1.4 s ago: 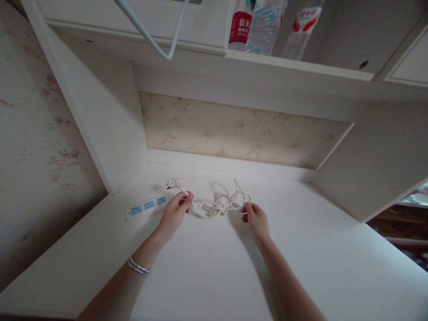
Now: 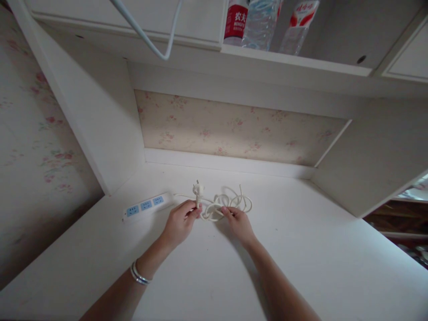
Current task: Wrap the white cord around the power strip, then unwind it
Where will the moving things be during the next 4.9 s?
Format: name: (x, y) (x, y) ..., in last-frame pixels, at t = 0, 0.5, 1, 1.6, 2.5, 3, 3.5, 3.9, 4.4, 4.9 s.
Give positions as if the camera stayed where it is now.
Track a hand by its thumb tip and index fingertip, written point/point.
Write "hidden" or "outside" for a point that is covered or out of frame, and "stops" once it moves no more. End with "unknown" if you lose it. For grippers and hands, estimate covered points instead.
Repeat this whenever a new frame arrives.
white power strip with cord: (215, 208) (221, 212) (220, 208) (220, 208) (222, 206) (220, 206) (224, 204) (227, 209) stops
left hand: (202, 212)/(203, 211) (206, 221)/(210, 217) (210, 222)/(218, 216) (208, 214)/(207, 218) (211, 217)/(218, 213) (202, 207)/(208, 204) (189, 195)/(192, 199) (202, 207)/(203, 209) (202, 210)/(200, 214) (206, 215)/(204, 224)
right hand: (224, 208)/(219, 213) (219, 214)/(219, 222) (225, 212)/(219, 214) (236, 208)/(235, 210) (218, 213)/(220, 232) (216, 219)/(218, 228) (251, 199)/(247, 205) (258, 198)/(254, 204) (252, 199)/(248, 198) (246, 213)/(246, 205)

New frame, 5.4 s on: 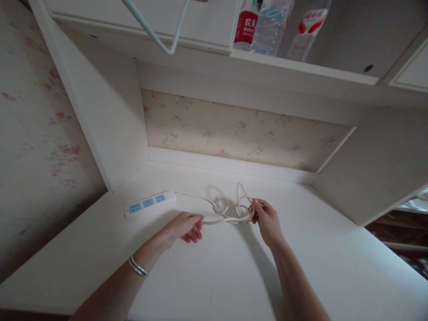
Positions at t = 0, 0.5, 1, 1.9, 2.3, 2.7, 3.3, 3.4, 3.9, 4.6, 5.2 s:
white power strip with cord: (227, 217) (230, 206) (229, 201) (218, 205) (218, 205) (216, 208) (214, 209) (215, 212) (217, 216) stops
left hand: (205, 216)/(202, 230) (197, 200)/(203, 207) (192, 199)/(195, 205) (206, 213)/(210, 203) (209, 214)/(207, 199) (212, 217)/(210, 204) (206, 214)/(209, 208) (204, 211)/(206, 209) (200, 208)/(199, 215) (198, 205)/(199, 206) (203, 207)/(207, 208)
right hand: (254, 201)/(250, 206) (251, 193)/(247, 196) (244, 203)/(247, 192) (223, 208)/(226, 194) (222, 209)/(225, 200) (218, 212)/(217, 209) (217, 213)/(218, 215) (222, 210)/(223, 215) (233, 204)/(233, 212) (278, 199)/(271, 209) (275, 200)/(272, 210)

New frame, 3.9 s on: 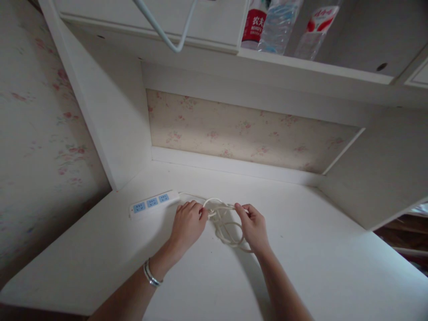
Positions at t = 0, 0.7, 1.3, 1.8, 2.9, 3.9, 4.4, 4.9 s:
white power strip with cord: (221, 218) (216, 214) (218, 217) (215, 220) (212, 224) (210, 223) (208, 221) (211, 223)
left hand: (204, 209)/(203, 216) (202, 206)/(203, 207) (207, 209)/(211, 209) (208, 218)/(210, 202) (208, 208)/(212, 212) (206, 208)/(209, 209) (208, 209)/(211, 211) (212, 214)/(216, 217)
right hand: (237, 206)/(237, 213) (284, 201)/(277, 211) (281, 202)/(277, 212) (282, 204)/(281, 222) (246, 216)/(250, 232) (230, 227)/(228, 235) (223, 228)/(221, 228) (222, 235)/(214, 216)

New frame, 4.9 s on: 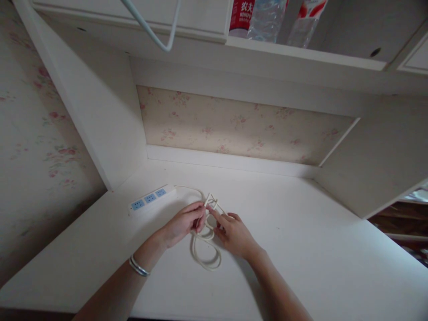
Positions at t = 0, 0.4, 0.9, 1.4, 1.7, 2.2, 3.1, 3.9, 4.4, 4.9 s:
white power strip with cord: (207, 218) (206, 222) (211, 220) (210, 213) (216, 211) (212, 220) (212, 218) (219, 215) (213, 207) (212, 210)
left hand: (206, 210)/(211, 212) (201, 206)/(204, 209) (197, 208)/(197, 207) (179, 191)/(185, 186) (174, 186)/(180, 181) (192, 200)/(200, 198) (193, 211)/(201, 219) (218, 232)/(217, 230) (209, 223)/(206, 217) (204, 225)/(204, 225)
right hand: (219, 230)/(210, 212) (220, 228)/(218, 218) (230, 215)/(231, 215) (241, 209)/(241, 211) (251, 206)/(250, 208) (243, 209)/(237, 195) (235, 192)/(233, 189) (282, 204)/(289, 200) unknown

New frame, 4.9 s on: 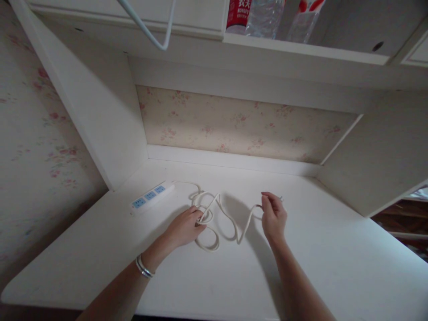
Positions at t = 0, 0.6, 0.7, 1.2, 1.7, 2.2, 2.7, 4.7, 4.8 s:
white power strip with cord: (211, 209) (211, 205) (211, 207) (212, 209) (210, 206) (207, 204) (207, 198) (228, 201) (227, 200)
left hand: (204, 224)/(203, 224) (202, 211)/(199, 202) (203, 213)/(198, 205) (205, 213)/(204, 212) (199, 216)/(201, 211) (200, 214)/(195, 210) (196, 208)/(191, 206) (204, 259)/(215, 255) (212, 240)/(217, 241)
right hand: (265, 198)/(262, 194) (237, 213)/(230, 209) (236, 214)/(230, 210) (217, 221)/(211, 217) (226, 218)/(223, 212) (250, 207)/(242, 200) unknown

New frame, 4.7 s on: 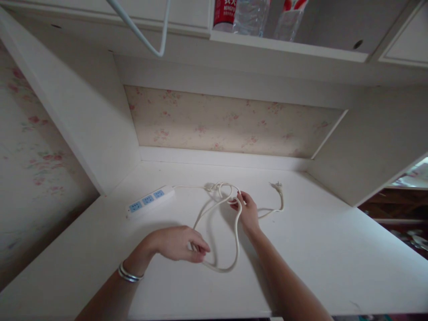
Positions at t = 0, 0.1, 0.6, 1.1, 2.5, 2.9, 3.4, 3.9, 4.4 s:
white power strip with cord: (223, 200) (223, 199) (207, 206) (208, 201) (222, 196) (230, 194) (225, 194) (223, 195) (221, 196)
left hand: (201, 258)/(212, 254) (209, 239)/(214, 240) (218, 218)/(217, 233) (206, 219)/(213, 213) (231, 217)/(235, 217) (220, 203)/(228, 199) (190, 170)/(194, 168) (202, 169)/(203, 167) (201, 164)/(199, 162)

